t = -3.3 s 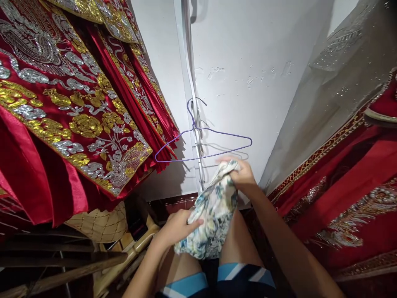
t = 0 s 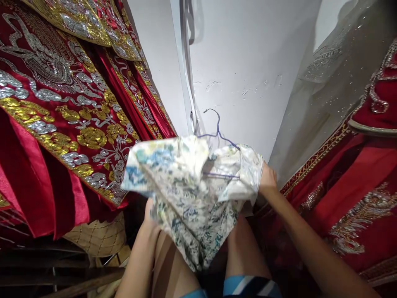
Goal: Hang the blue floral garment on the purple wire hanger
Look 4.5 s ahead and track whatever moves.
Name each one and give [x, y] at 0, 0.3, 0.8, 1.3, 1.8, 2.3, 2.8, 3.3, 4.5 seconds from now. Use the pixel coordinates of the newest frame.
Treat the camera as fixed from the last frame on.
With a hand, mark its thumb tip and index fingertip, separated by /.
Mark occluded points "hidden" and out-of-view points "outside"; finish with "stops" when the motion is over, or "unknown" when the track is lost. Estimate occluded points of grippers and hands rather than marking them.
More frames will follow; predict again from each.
blue floral garment: [189, 192] [190, 180] [189, 191] [190, 189] [199, 182] [201, 181] [200, 181] [210, 179] [209, 211]
purple wire hanger: [217, 151] [199, 144] [198, 150] [198, 150] [198, 150] [198, 150] [198, 150] [198, 150] [194, 151]
left hand: [160, 183]/[173, 178] [189, 201]/[185, 191] [207, 228]/[196, 208] [201, 222]/[191, 210] [211, 224]/[215, 230] [197, 192]/[200, 185] [185, 153]/[189, 154] unknown
right hand: [244, 170]/[246, 164] [234, 157]/[236, 147] [213, 223]/[217, 232] unknown

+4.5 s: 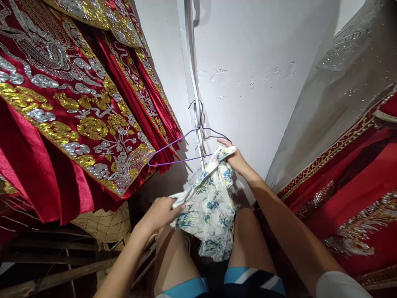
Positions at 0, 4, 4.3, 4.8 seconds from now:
blue floral garment: [210, 205] [192, 187] [190, 185] [194, 177]
left hand: [185, 206]/[176, 214] [188, 206]/[187, 194] [197, 212]/[195, 202] [191, 215]/[186, 208]
right hand: [221, 154]/[216, 147] [221, 209]/[217, 212] [209, 209]/[208, 222] [212, 222]/[212, 233]

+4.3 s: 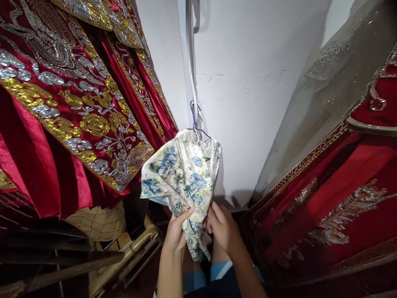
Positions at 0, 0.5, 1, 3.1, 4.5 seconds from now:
blue floral garment: [187, 182] [192, 175] [195, 171] [215, 215] [201, 182]
left hand: [194, 208]/[192, 199] [188, 211]/[183, 205] [206, 207]/[204, 201] [211, 190]/[211, 193] [169, 147]/[173, 143]
right hand: [206, 205]/[205, 217] [208, 217]/[208, 228] [201, 201]/[199, 210] [208, 212]/[205, 203] [233, 150]/[232, 139]

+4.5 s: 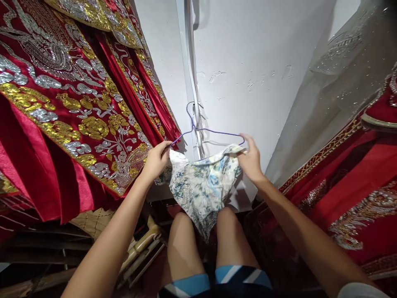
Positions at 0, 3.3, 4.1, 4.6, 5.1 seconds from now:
blue floral garment: [203, 184] [209, 187] [195, 183] [195, 181] [210, 174]
purple wire hanger: [200, 139] [218, 130] [204, 145] stops
right hand: [235, 150]/[235, 139] [264, 144]/[263, 152] [215, 210]/[220, 225] [217, 209]/[220, 223] [209, 208]/[208, 219]

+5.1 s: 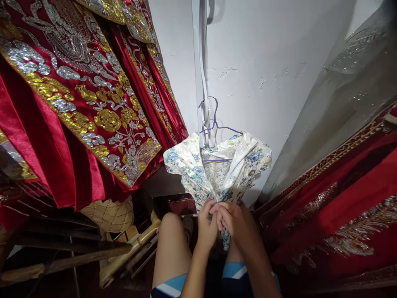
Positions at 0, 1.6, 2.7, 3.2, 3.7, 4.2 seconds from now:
blue floral garment: [216, 172] [215, 176] [224, 224] [203, 197] [201, 183] [208, 196]
purple wire hanger: [216, 141] [216, 141] [216, 141] [216, 141] [222, 140] [227, 144]
left hand: [216, 207]/[220, 205] [171, 177]/[170, 180] [217, 230]/[218, 230] [168, 186]/[172, 181] [162, 159]/[166, 158] [186, 153]/[194, 146]
right hand: [215, 205]/[213, 216] [224, 190]/[223, 201] unknown

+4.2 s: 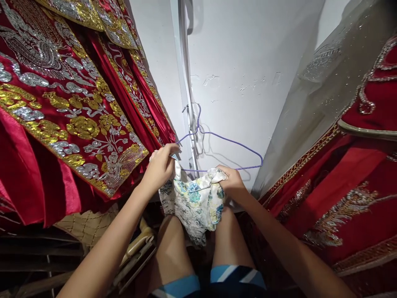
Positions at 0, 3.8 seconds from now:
blue floral garment: [194, 200] [187, 189]
purple wire hanger: [208, 149] [191, 143]
left hand: [170, 158]/[179, 150] [189, 210]/[189, 205]
right hand: [219, 180]/[217, 180] [208, 205]/[210, 211]

